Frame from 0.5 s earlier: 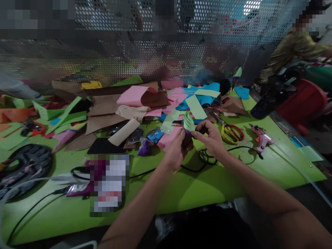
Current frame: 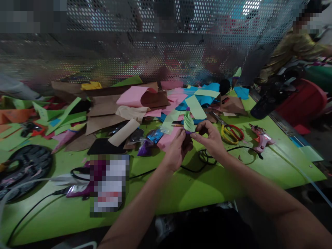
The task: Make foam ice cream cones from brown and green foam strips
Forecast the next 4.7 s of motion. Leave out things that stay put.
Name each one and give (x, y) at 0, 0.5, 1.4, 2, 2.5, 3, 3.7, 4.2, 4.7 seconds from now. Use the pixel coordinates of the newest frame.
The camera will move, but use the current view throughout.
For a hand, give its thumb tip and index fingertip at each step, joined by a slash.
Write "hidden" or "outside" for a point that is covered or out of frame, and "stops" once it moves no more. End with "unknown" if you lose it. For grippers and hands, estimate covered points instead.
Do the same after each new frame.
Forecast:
foam ice cream cone with green swirl: (189, 127) (189, 127) (189, 126) (184, 122) (182, 122) (182, 121) stops
left hand: (188, 128)/(187, 131) (188, 130)/(189, 131) (184, 129)/(189, 128) (187, 131)/(183, 125) (184, 130)/(181, 124) (185, 130)/(179, 121) (187, 130)/(178, 120) stops
right hand: (190, 133)/(198, 132) (190, 133)/(199, 133) (190, 133)/(198, 133) (194, 138)/(193, 135) (187, 148)/(184, 140) (186, 148)/(183, 137) (186, 147)/(182, 135) (186, 146)/(183, 137) (186, 146)/(185, 137)

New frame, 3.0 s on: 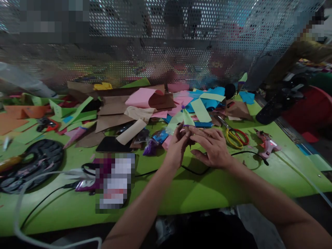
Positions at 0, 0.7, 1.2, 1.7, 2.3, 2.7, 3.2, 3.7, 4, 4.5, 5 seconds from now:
foam ice cream cone with green swirl: (188, 123) (189, 122) (190, 122) (191, 122) (192, 123) (192, 122) (193, 123) (194, 123) (196, 124) (198, 125) (199, 126)
left hand: (191, 131)/(185, 123) (194, 132)/(184, 122) (195, 133)/(184, 122) (193, 133)/(182, 122) (193, 134)/(182, 122) (193, 135)/(182, 122) (193, 135)/(182, 122) (192, 136)/(183, 122) (192, 137)/(184, 122) stops

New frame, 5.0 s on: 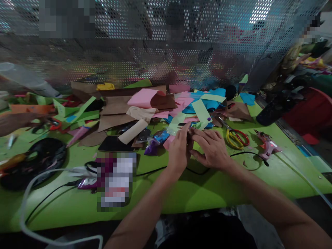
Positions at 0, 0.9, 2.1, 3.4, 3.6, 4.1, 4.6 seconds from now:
foam ice cream cone with green swirl: (200, 126) (200, 125) (197, 129) (197, 129) (198, 130) (197, 133) (195, 133)
left hand: (191, 139)/(191, 123) (190, 139)/(188, 121) (196, 142)/(191, 124) (199, 139)/(192, 128) (201, 141)/(192, 130) (197, 138)/(192, 134) (196, 138)/(190, 134)
right hand: (191, 149)/(189, 138) (193, 148)/(190, 140) (192, 140)/(191, 135) (207, 131)/(206, 131) (204, 133)/(202, 134) (200, 137)/(197, 139) (199, 138)/(196, 138)

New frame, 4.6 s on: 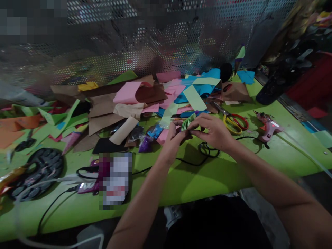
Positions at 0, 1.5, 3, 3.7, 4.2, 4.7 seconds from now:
foam ice cream cone with green swirl: (186, 124) (184, 125) (180, 123) (178, 121) stops
pink hot glue gun: (269, 127) (269, 127) (269, 127) (271, 126) (276, 125) (283, 121)
left hand: (188, 130)/(182, 125) (185, 133)/(183, 123) (180, 132)/(180, 121) unknown
right hand: (191, 129)/(188, 130) (190, 133)/(188, 135) (194, 132)/(189, 132) (276, 129)/(279, 130) (271, 130)/(282, 127) (271, 134)/(267, 127)

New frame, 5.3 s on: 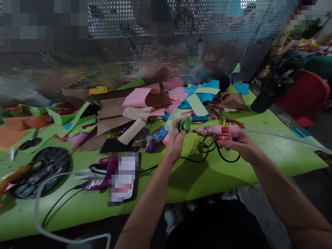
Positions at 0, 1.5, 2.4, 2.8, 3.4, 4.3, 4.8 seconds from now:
pink hot glue gun: (222, 131) (213, 139) (225, 131) (266, 124) (263, 132) stops
right hand: (216, 142)/(214, 139) (211, 145)/(220, 149) (220, 139)/(221, 141) (260, 124)/(251, 130) (256, 130)/(255, 135) (194, 131)/(187, 132) (196, 132)/(189, 134)

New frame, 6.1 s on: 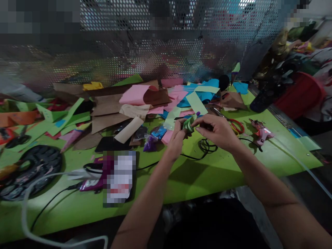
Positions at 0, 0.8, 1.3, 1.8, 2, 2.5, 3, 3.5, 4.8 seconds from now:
foam ice cream cone with green swirl: (188, 124) (191, 123) (183, 120) (178, 120) (178, 119) (178, 121) (180, 120) (190, 121) (195, 121)
left hand: (186, 130)/(188, 122) (192, 128)/(189, 120) (191, 127)/(186, 120) (188, 127)/(181, 120) (188, 127)/(181, 121) (189, 127)/(182, 122) (190, 125)/(185, 124) (191, 126)/(189, 121) (201, 132)/(198, 130)
right hand: (198, 128)/(192, 128) (199, 124)/(196, 123) (206, 115)/(213, 114) (205, 117)/(207, 124) (207, 115)/(209, 126) (203, 122)/(204, 124) (194, 134)/(194, 128) (190, 137)/(192, 136) (194, 130)/(196, 126)

